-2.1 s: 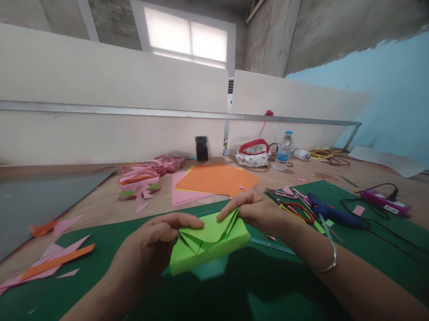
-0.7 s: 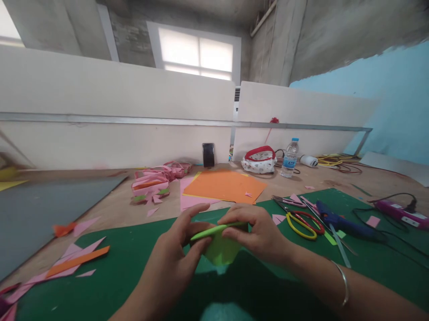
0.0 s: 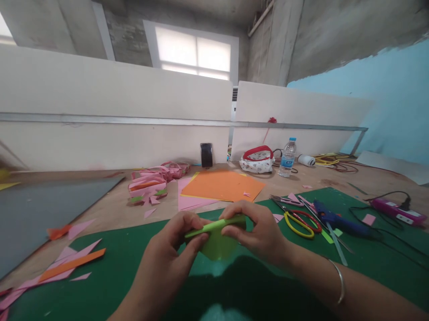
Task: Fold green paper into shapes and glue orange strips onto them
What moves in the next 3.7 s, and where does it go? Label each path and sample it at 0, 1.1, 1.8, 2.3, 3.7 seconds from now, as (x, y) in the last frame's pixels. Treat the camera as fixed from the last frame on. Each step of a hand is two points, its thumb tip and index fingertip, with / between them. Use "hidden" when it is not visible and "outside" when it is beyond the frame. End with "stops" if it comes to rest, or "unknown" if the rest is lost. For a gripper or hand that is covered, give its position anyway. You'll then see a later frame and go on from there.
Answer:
folded green paper: (216, 237) (219, 243) (214, 221) (210, 224) (206, 239)
left hand: (207, 232)/(204, 233) (208, 236)/(206, 243) (192, 248)/(209, 241) (216, 237)/(211, 209) (208, 227)/(221, 227)
right hand: (222, 231)/(224, 223) (224, 222)/(222, 236) (231, 219)/(228, 218) (232, 212)/(227, 203) (218, 226)/(219, 206)

